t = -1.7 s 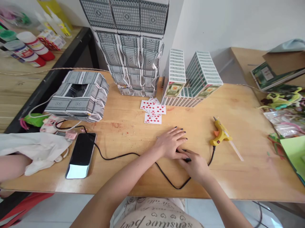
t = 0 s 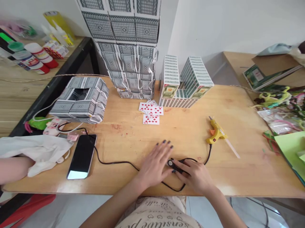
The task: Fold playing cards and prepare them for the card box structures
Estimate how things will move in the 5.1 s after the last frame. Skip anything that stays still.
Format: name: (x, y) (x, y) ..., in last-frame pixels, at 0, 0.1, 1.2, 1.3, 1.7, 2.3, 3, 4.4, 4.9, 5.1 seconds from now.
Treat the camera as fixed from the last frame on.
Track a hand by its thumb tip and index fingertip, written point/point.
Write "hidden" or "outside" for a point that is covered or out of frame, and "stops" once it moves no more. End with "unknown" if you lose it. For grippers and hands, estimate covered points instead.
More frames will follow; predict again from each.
black-handled scissors: (174, 166) (178, 162) (180, 152) (179, 152) (167, 158) (172, 159) (171, 160) (171, 156) stops
left hand: (172, 169)/(171, 149) (164, 166)/(159, 143) (152, 144)/(151, 122) (150, 147)/(150, 125) (149, 130)/(152, 121) (179, 152)/(177, 139) (179, 151)/(177, 140) (176, 146)/(177, 138) (177, 148)/(176, 137) (175, 145)/(177, 138)
right hand: (179, 170)/(174, 161) (181, 167)/(177, 158) (181, 156)/(181, 147) (181, 157)/(180, 148) (170, 161)/(167, 153) (171, 160)/(170, 162) (170, 161)/(170, 161) (169, 158)/(169, 156) stops

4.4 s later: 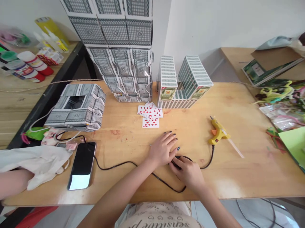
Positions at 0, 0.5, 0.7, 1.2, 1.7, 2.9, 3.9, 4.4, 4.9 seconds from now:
black-handled scissors: (173, 161) (172, 162) (172, 163) (172, 162) (180, 158) (168, 154) (191, 134) (197, 134) (197, 134)
left hand: (178, 150)/(179, 141) (179, 151)/(178, 140) (176, 148)/(178, 140) (174, 143)/(177, 141) (157, 163)/(163, 150) (158, 140)/(159, 142) (143, 129)/(147, 134) (147, 131)/(153, 121) (177, 153)/(177, 132)
right hand: (172, 162)/(171, 160) (171, 164)/(171, 161) (171, 164)/(170, 159) (171, 162)/(171, 155) (181, 166)/(181, 154) (176, 163)/(169, 150) (193, 143)/(196, 133) (155, 143)/(155, 126) (159, 137)/(156, 122)

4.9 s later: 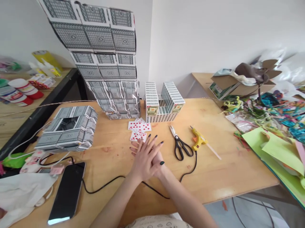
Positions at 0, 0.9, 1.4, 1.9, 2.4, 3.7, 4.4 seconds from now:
black-handled scissors: (178, 142) (192, 145) stops
red diamonds playing card: (134, 126) (134, 126) (134, 126) (134, 126) (136, 126) (116, 126) (108, 123)
red diamonds playing card: (145, 127) (145, 127) (145, 127) (145, 127) (144, 127) (147, 131) (160, 124)
left hand: (163, 161)/(163, 143) (135, 156)/(139, 152) (133, 157)/(135, 154) (137, 133)/(135, 126) (135, 128)/(135, 124) (111, 131)/(114, 128) (106, 130)/(109, 126)
right hand: (148, 149)/(144, 135) (192, 149)/(191, 143) (202, 141)/(210, 139) (154, 135)/(150, 133) (147, 131)/(146, 125) (150, 134)/(148, 134) (163, 128)/(158, 123)

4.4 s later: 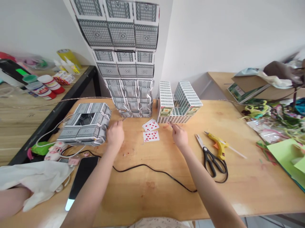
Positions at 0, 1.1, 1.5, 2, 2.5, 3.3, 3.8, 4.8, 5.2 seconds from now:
red diamonds playing card: (121, 120) (137, 139) (137, 150) (137, 143) (127, 136) (132, 140) (133, 141) (133, 142) (132, 138)
red diamonds playing card: (172, 125) (160, 139) (154, 143) (159, 132) (162, 133) (162, 139) (167, 140) (157, 133) (156, 133)
left hand: (119, 127)/(121, 123) (129, 142)/(136, 138) (128, 155)/(137, 150) (131, 148)/(138, 145) (121, 142)/(126, 139) (127, 141)/(128, 144) (130, 142)/(131, 141) (131, 142)/(128, 144) (130, 141)/(128, 141)
right hand: (175, 130)/(170, 124) (169, 146)/(159, 139) (163, 149)/(152, 145) (166, 137)/(158, 132) (167, 134)/(163, 131) (165, 141)/(161, 138) (170, 141)/(167, 138) (158, 134)/(153, 133) (159, 134)/(154, 132)

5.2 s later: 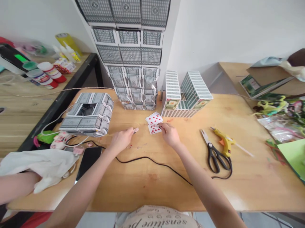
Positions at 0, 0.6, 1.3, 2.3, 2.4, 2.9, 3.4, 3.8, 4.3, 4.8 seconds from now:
red diamonds playing card: (135, 130) (141, 139) (137, 129) stops
red diamonds playing card: (160, 127) (163, 124) (167, 124) (177, 129) (176, 129) (179, 120) (163, 116) (150, 118) (152, 116) (150, 115)
red diamonds playing card: (154, 119) (154, 119) (154, 119) (155, 122) (156, 122) (151, 122) (149, 112) (148, 118) (151, 115) (150, 115)
red diamonds playing card: (156, 128) (156, 128) (156, 128) (158, 126) (157, 126) (153, 122) (150, 113) (148, 118) (151, 115) (150, 115)
left hand: (132, 133)/(131, 134) (137, 137)/(136, 138) (138, 130)/(137, 124) (153, 126)/(155, 125) (153, 127)/(155, 124) (149, 122)/(148, 124) (148, 116)/(149, 115) (148, 124)/(145, 113) (152, 121)/(150, 112) (149, 119)/(149, 114)
right hand: (162, 127)/(157, 126) (163, 125)/(159, 124) (170, 124)/(167, 124) (179, 129)/(176, 128) (179, 130)/(176, 129) (179, 122)/(176, 121) (164, 116)/(164, 115) (154, 122)/(153, 116) (153, 122)/(154, 115) (153, 123)/(151, 119)

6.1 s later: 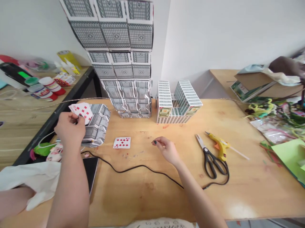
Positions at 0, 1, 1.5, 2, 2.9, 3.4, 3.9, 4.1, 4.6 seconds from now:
red diamonds playing card: (122, 142) (122, 142) (122, 142) (122, 142) (122, 143) (119, 120) (125, 125) (137, 135) (120, 119)
left hand: (84, 120)/(78, 118) (82, 120)/(73, 109) (83, 120)/(73, 108) (90, 121)/(83, 112) (121, 144)/(124, 138) (118, 124)/(120, 120) (124, 131)/(130, 125) (132, 141)/(141, 134) (119, 122)/(122, 120)
right hand: (156, 143)/(153, 144) (162, 146)/(160, 147) (164, 146)/(161, 146) (164, 146)/(162, 146) (170, 146)/(168, 146) stops

